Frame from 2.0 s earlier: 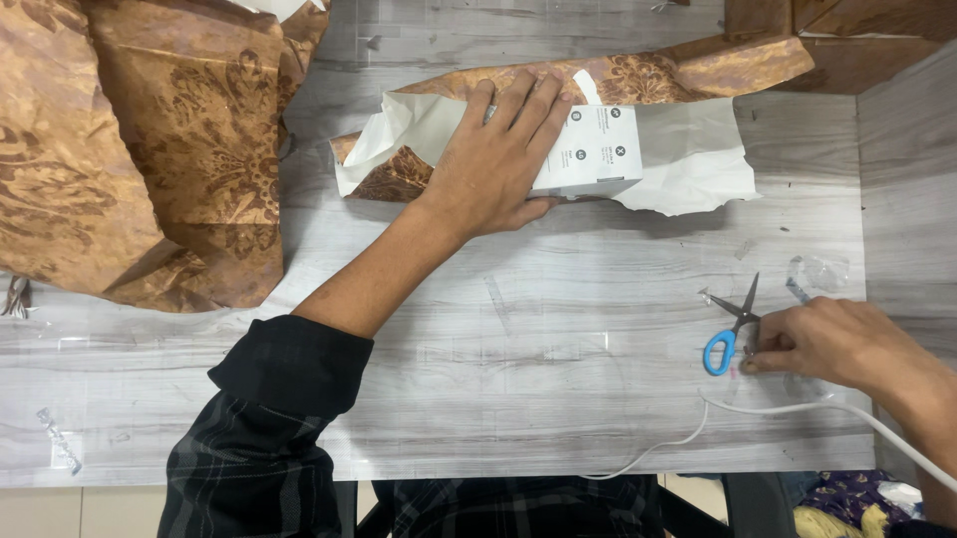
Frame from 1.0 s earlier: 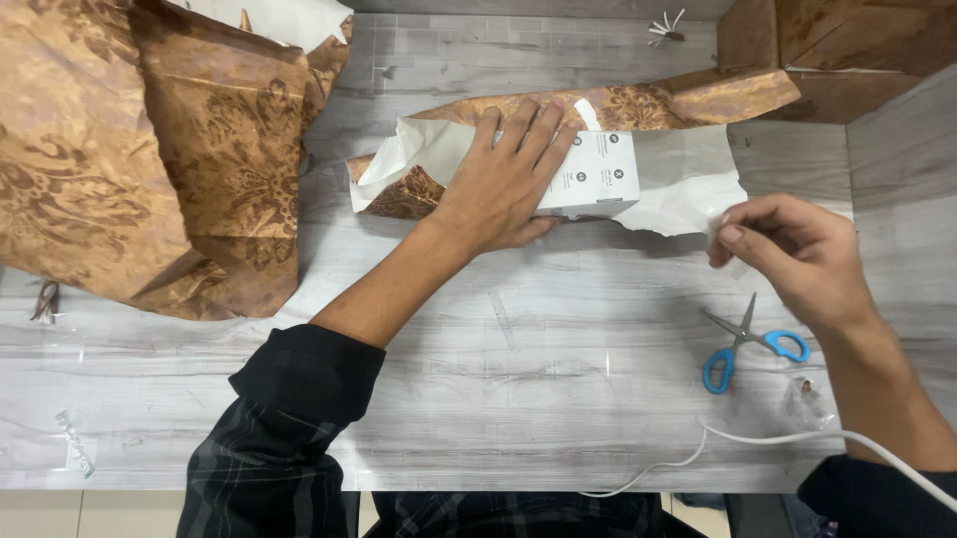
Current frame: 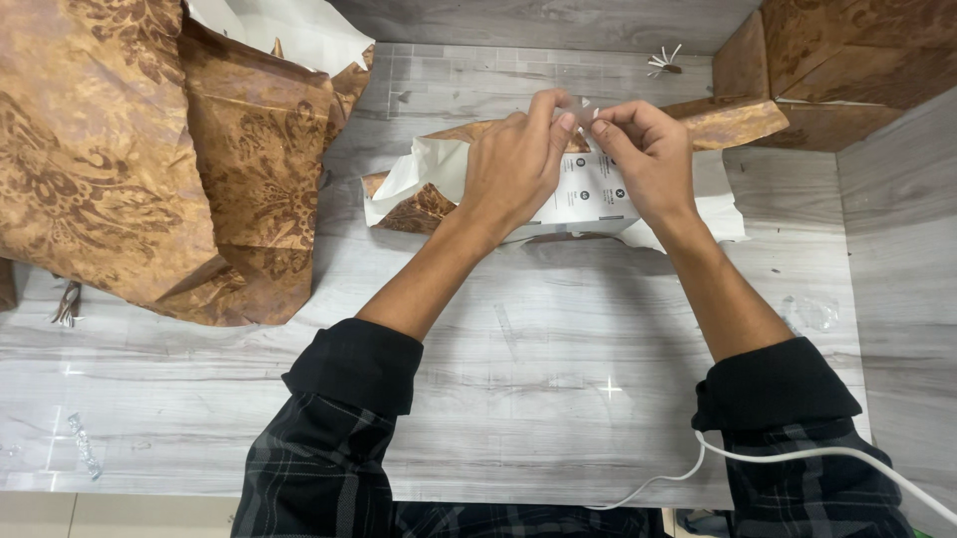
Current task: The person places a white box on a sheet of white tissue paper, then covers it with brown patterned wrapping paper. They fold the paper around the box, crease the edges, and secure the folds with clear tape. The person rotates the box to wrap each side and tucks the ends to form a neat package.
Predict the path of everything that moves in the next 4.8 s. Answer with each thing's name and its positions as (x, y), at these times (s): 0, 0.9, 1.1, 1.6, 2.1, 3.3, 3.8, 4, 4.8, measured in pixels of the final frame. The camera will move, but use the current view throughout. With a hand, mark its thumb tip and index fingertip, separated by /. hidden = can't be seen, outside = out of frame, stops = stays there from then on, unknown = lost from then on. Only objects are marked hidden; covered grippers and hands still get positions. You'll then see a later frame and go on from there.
brown patterned wrapping paper piece: (680, 126) (675, 129) (683, 130) (612, 136) (615, 146) (561, 139) stops
piece of clear tape: (580, 112) (579, 123) (578, 123) (573, 129) hidden (556, 131) (561, 130) (561, 135) (557, 144)
left hand: (570, 116)/(562, 105) (568, 126)/(560, 130) (571, 132)/(561, 134) (558, 137)/(554, 142) (553, 151)/(550, 156) (535, 147)/(532, 161) (541, 144)/(533, 160) (544, 144)/(536, 159) (541, 145)/(539, 153)
right hand: (599, 123)/(595, 123) (600, 125)/(589, 119) (592, 125)/(584, 123) (650, 111)/(641, 118) (789, 234)/(778, 242) (580, 121)/(576, 113) (589, 131)/(581, 121) (581, 140)/(575, 129) (570, 155)/(571, 122)

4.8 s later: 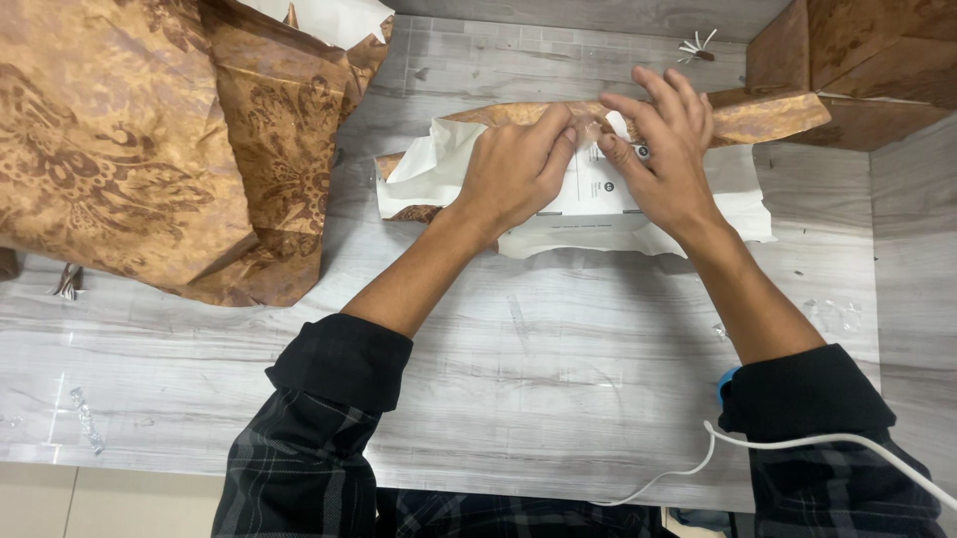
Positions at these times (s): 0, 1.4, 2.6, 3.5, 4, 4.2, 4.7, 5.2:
brown patterned wrapping paper piece: (594, 120) (609, 120) (610, 115) (647, 120) (643, 121) (641, 120) (639, 122) (633, 120)
left hand: (570, 129)/(566, 137) (572, 128)/(565, 143) (591, 151)/(569, 145) (585, 152)/(573, 150) (584, 152)/(571, 153) (581, 151)/(570, 152) (576, 152)/(567, 150) (571, 145)/(564, 146)
right hand: (598, 141)/(602, 105) (576, 207)/(590, 130) (609, 153)/(613, 149) (832, 291)/(831, 276) (809, 296)/(803, 292) (805, 302)/(798, 292) (707, 274)/(718, 261) (584, 235)/(587, 173)

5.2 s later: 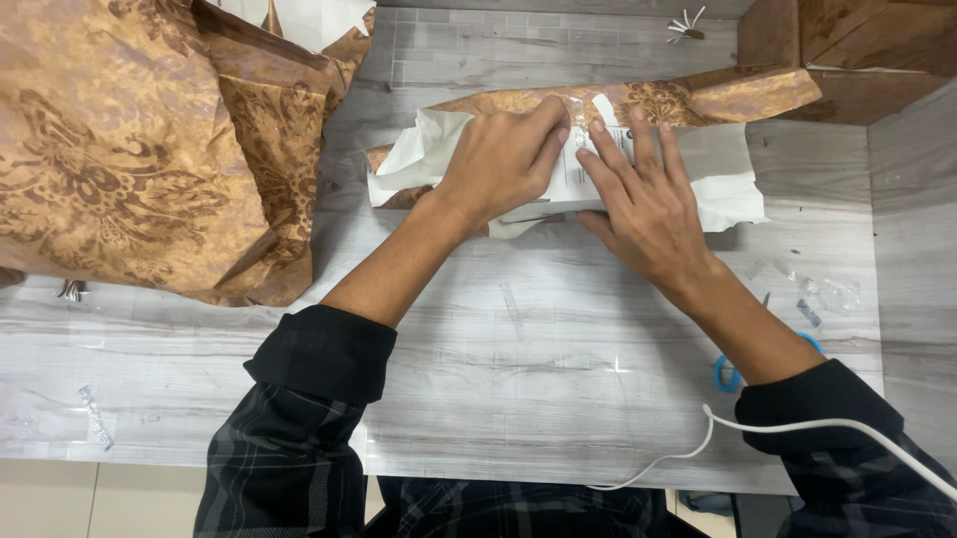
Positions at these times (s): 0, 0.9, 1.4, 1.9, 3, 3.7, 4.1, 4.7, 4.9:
white printed box: (576, 169) (579, 167) (574, 167) (574, 166) (572, 164) (591, 188) (575, 202) (572, 208) (575, 212)
brown patterned wrapping paper piece: (625, 103) (625, 104) (623, 106) (627, 106) (620, 97) (563, 125) (570, 138) stops
left hand: (562, 131)/(556, 132) (587, 213)/(593, 128) (568, 208)/(575, 113) (547, 195)/(568, 122) (563, 207)/(566, 123) (537, 189)/(535, 142) (465, 190)/(498, 174) (498, 204)/(515, 152) (498, 199)/(515, 146)
right hand: (580, 222)/(580, 160) (575, 206)/(592, 156) (567, 231)/(587, 150) (562, 220)/(576, 143) (566, 222)/(575, 133) (621, 193)/(568, 164) (597, 242)/(568, 168) (598, 247)/(564, 173) (598, 249)/(571, 167)

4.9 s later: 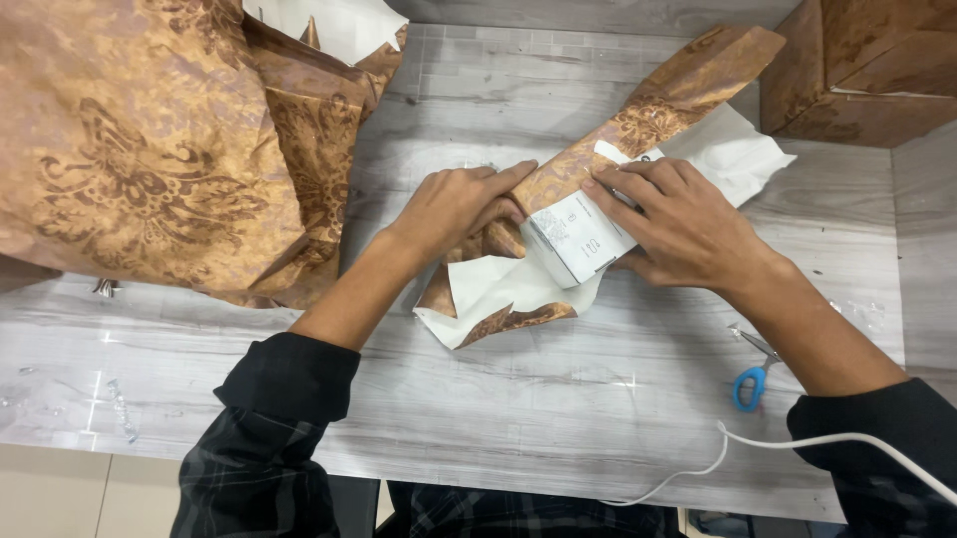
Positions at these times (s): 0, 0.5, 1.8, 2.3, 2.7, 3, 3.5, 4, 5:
white printed box: (592, 227) (586, 188) (587, 143) (582, 148) (582, 154) (581, 147) (584, 155) (582, 161) (574, 154)
brown patterned wrapping paper piece: (589, 158) (624, 141) (653, 126) (662, 98) (629, 69) (630, 60) (624, 65) (613, 78) (631, 66)
left hand: (516, 212)/(534, 160) (541, 216)/(541, 209) (565, 158)/(534, 101) (549, 178)/(533, 79) (551, 171)/(556, 82) (579, 191)/(542, 48) (588, 158)/(564, 66) (584, 148)/(549, 76) (543, 107)/(502, 29)
right hand: (614, 265)/(590, 184) (565, 241)/(612, 165) (631, 160)/(656, 108) (609, 186)/(716, 91) (607, 178)/(686, 103) (604, 179)/(655, 112) (603, 175)/(714, 87) (608, 175)/(649, 104) (613, 177)/(650, 96)

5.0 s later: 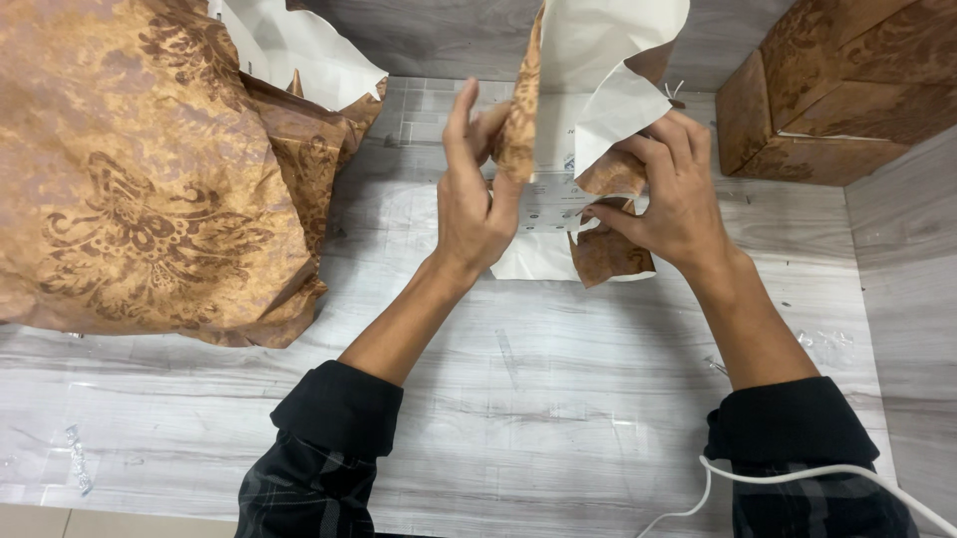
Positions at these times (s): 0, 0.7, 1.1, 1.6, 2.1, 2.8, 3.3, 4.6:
white printed box: (553, 197) (581, 215) (581, 204) (574, 206) (572, 207) hidden hidden (567, 210)
left hand: (520, 157)/(480, 91) (610, 142)/(541, 95) (567, 145)/(538, 112) (609, 171)/(512, 82) (555, 141)/(546, 102) (631, 187)/(621, 178) (620, 174)/(610, 154) (583, 160)/(536, 102)
right hand: (591, 217)/(618, 145) (591, 217)/(615, 145) (586, 218)/(633, 140) (582, 216)/(641, 147) (579, 224)/(624, 164) (589, 217)/(620, 157) (595, 203)/(631, 165) (577, 221)/(644, 143)

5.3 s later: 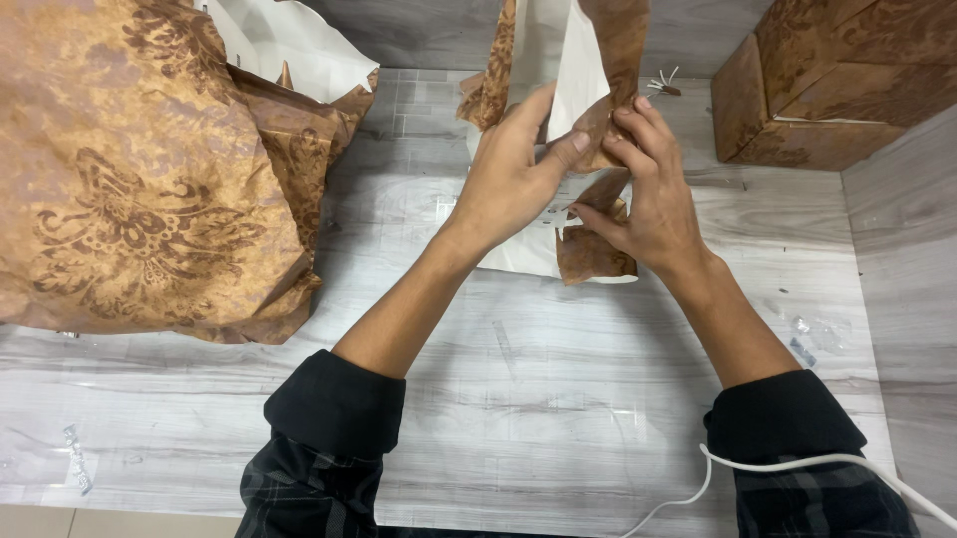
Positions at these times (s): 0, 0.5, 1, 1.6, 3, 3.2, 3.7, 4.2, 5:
white printed box: (562, 197) (552, 196) (551, 194) (555, 206) (548, 197) (544, 204) (544, 211) (539, 216) hidden
brown patterned wrapping paper piece: (586, 102) (595, 114) (578, 111) (575, 119) (573, 111) (583, 111) (591, 113) (643, 116) (599, 44)
left hand: (591, 139)/(577, 83) (571, 85)/(520, 2) (547, 207)/(489, 112) (537, 195)/(522, 127) (510, 229)/(509, 126) (496, 225)/(527, 139) (500, 144)/(535, 115) (657, 9)/outside (620, 141)/(635, 127)
right hand: (571, 212)/(607, 141) (571, 214)/(598, 149) (581, 214)/(604, 145) (582, 211)/(619, 133) (538, 219)/(681, 124) (528, 196)/(678, 123) (542, 163)/(649, 126) (536, 160)/(657, 125) (537, 156)/(654, 126)

